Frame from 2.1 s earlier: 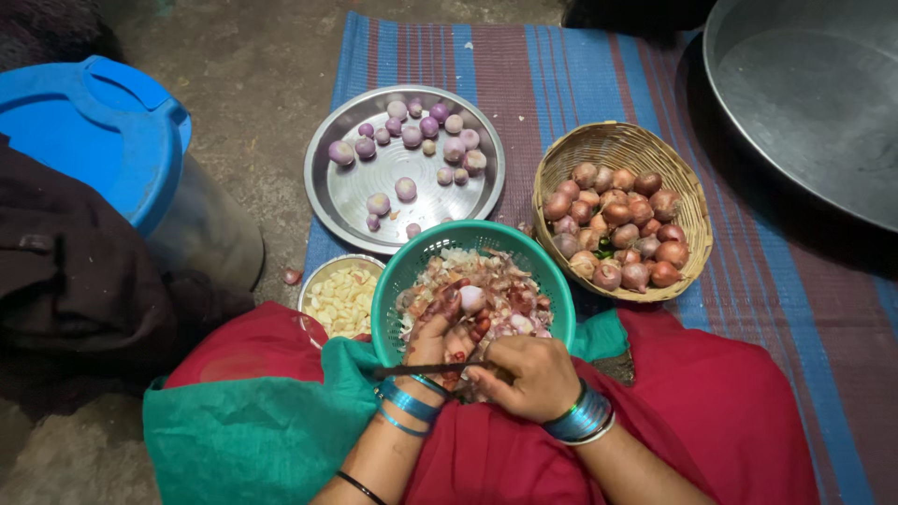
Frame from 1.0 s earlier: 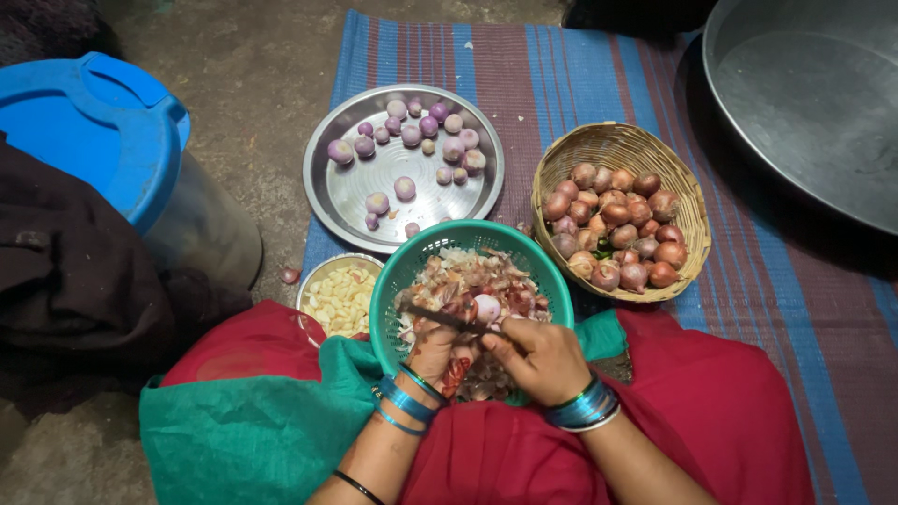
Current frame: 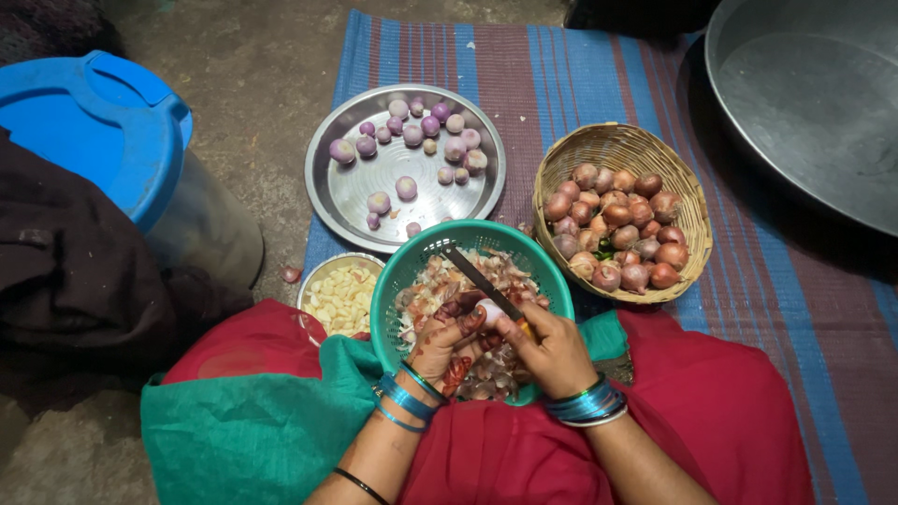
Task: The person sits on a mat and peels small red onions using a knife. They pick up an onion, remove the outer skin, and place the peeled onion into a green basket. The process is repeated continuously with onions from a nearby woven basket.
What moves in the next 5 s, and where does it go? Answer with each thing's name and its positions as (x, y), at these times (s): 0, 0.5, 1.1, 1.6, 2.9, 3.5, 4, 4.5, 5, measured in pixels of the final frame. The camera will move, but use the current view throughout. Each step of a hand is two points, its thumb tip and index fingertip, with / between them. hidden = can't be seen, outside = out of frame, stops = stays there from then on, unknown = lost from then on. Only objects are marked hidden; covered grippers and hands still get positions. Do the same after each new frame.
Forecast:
knife with yellow handle: (495, 296) (462, 333) (494, 294) (487, 303) (485, 298) (505, 293) (519, 289) (542, 295) (531, 274)
small pale purple onion: (488, 313) (481, 308) (485, 308) (491, 321) (485, 313) (477, 294) (398, 177) (421, 196) (421, 196)
left hand: (475, 314)/(484, 297) (468, 306)/(470, 293) (465, 307)/(480, 289) (476, 314)/(493, 302) (467, 307)/(478, 301) (481, 302)/(465, 283) (390, 170)/(386, 161) (484, 300)/(480, 287) (465, 292)/(473, 264)
right hand: (502, 323)/(508, 318) (489, 349)/(509, 355) (499, 326)/(506, 313) (502, 330)/(497, 324) (492, 323)/(517, 323) (513, 300)/(516, 341) (532, 292)/(531, 335) (548, 279)/(541, 321) (545, 286)/(535, 323)

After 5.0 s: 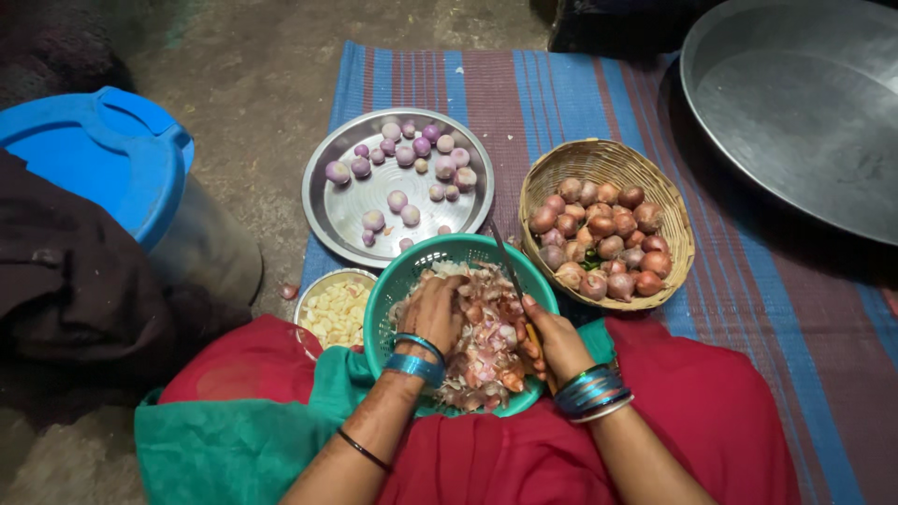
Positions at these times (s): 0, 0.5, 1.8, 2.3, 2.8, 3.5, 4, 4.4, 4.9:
left hand: (453, 307)/(461, 279) (467, 323)/(474, 290) (465, 355)/(445, 306) (364, 301)/(365, 290) (294, 280)/(279, 290) (335, 276)/(315, 279) (348, 257)/(325, 259) (392, 305)/(402, 277) (397, 295)/(402, 293)
right hand: (530, 299)/(522, 335) (521, 305)/(514, 338) (510, 313)/(515, 318) (510, 316)/(519, 323) (509, 316)/(519, 323) (505, 313)/(512, 320) stops

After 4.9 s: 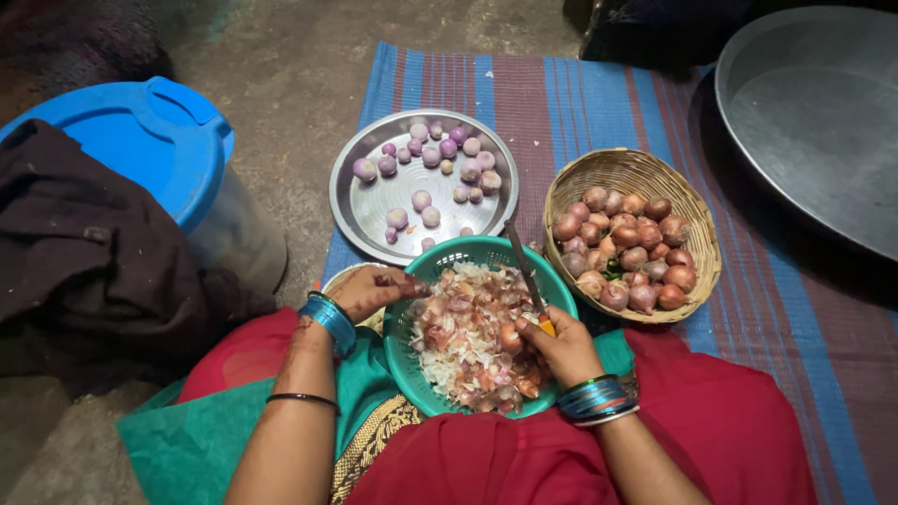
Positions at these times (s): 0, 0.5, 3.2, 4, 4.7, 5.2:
steel bowl of peeled garlic: (362, 300) (365, 294) (112, 153) stops
left hand: (415, 297)/(419, 295) (349, 279)/(325, 268) (11, 171)/(0, 162) (219, 173)/(214, 143) (385, 270)/(357, 263) (399, 239)/(395, 225)

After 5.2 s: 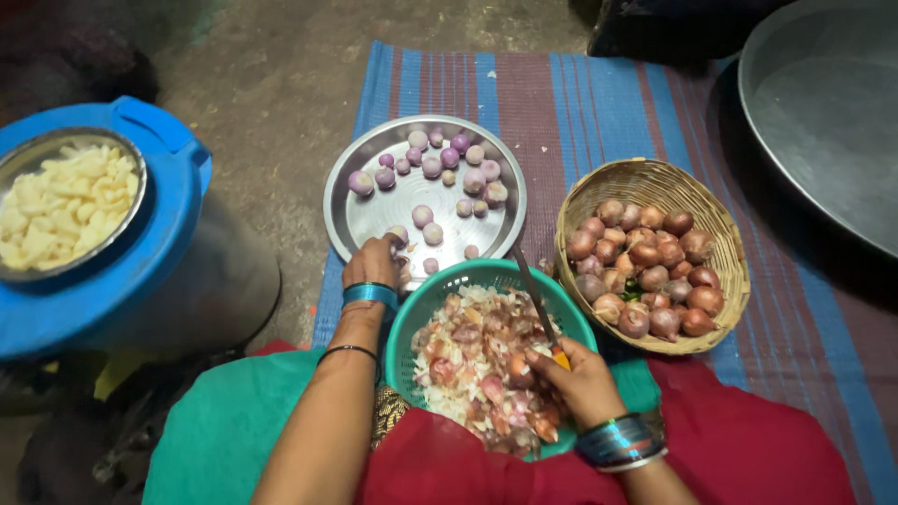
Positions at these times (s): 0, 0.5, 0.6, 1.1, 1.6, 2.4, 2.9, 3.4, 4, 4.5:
knife with yellow handle: (542, 311) (541, 317) (541, 319) (556, 301) (572, 319) (533, 320) (539, 311) (524, 320) (521, 329) (512, 333)
small reddish onion: (519, 368) (521, 371) (521, 372) (527, 351) (501, 348) (516, 342) (509, 339) (517, 350) (510, 348) (510, 355)
left hand: (400, 260)/(396, 246) (406, 247)/(404, 240) (411, 239)/(406, 230) (477, 349)/(479, 306) (499, 367)/(496, 333) (510, 361)/(513, 328) (507, 357)/(509, 322) (508, 367)/(518, 333) (509, 367)/(511, 332) (511, 363)/(510, 326)
right hand: (534, 359)/(534, 361) (534, 362)/(530, 360) (533, 361)/(530, 360) (543, 344)/(545, 352) (552, 348)/(555, 342) (532, 360)/(542, 357) (572, 335)/(550, 358) (526, 370)/(528, 356) (524, 366)/(533, 378) (527, 365)/(532, 379)

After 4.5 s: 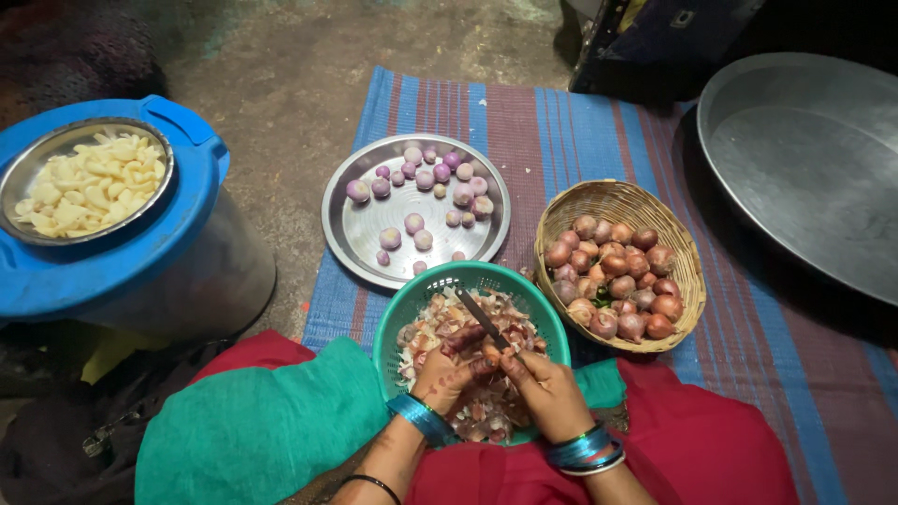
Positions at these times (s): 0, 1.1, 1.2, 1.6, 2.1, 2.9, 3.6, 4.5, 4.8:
knife with yellow handle: (492, 331) (457, 388) (437, 407) (502, 331) (487, 338) (485, 336) (472, 340) (490, 339) (445, 390)
small reddish onion: (491, 352) (478, 346) (466, 335) (481, 345) (485, 356) (487, 359) (486, 348) (482, 349) (471, 332)
left hand: (492, 359)/(491, 327) (469, 343)/(478, 327) (460, 337)/(473, 327) (467, 346)/(478, 336) (487, 363)/(491, 360) (494, 370)/(496, 359) (490, 359)/(489, 352) (471, 350)/(477, 341) (451, 333)/(465, 326)
right hand: (506, 360)/(512, 376) (478, 403)/(494, 404) (460, 423)/(487, 419) (495, 369)/(518, 352) (491, 376)/(514, 362) (492, 379)/(515, 362) (488, 370)/(511, 377) (495, 358)/(522, 375) (455, 408)/(492, 411)

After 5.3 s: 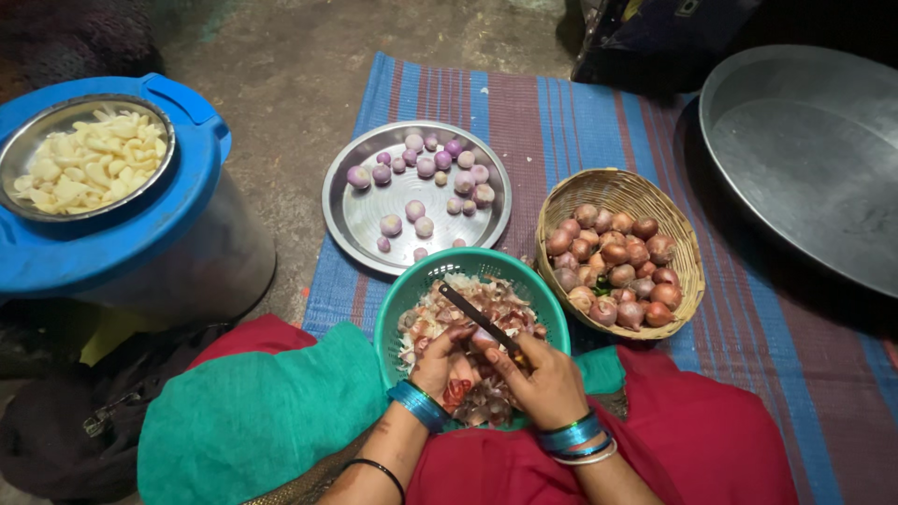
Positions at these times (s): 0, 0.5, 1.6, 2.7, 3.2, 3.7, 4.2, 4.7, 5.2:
knife with yellow handle: (491, 327) (484, 327) (486, 327) (493, 322) (477, 337) (449, 374) (479, 332) stops
small reddish onion: (481, 338) (478, 338) (481, 338) (478, 335) (484, 336) (473, 330) (477, 346) (469, 346) (477, 356)
left hand: (465, 327)/(488, 317) (466, 332)/(480, 322) (465, 324)/(488, 321) (462, 322)/(482, 316) (460, 324)/(486, 329) (454, 309)/(486, 322) (460, 327)/(487, 340) (460, 320)/(483, 335) (468, 331)/(486, 348)
right hand: (490, 351)/(518, 357) (497, 348)/(500, 353) (490, 351)/(513, 360) (491, 353)/(520, 364) (490, 357)/(495, 363) (467, 388)/(500, 392) (483, 357)/(490, 352) (481, 361)/(509, 369) (483, 365)/(506, 367)

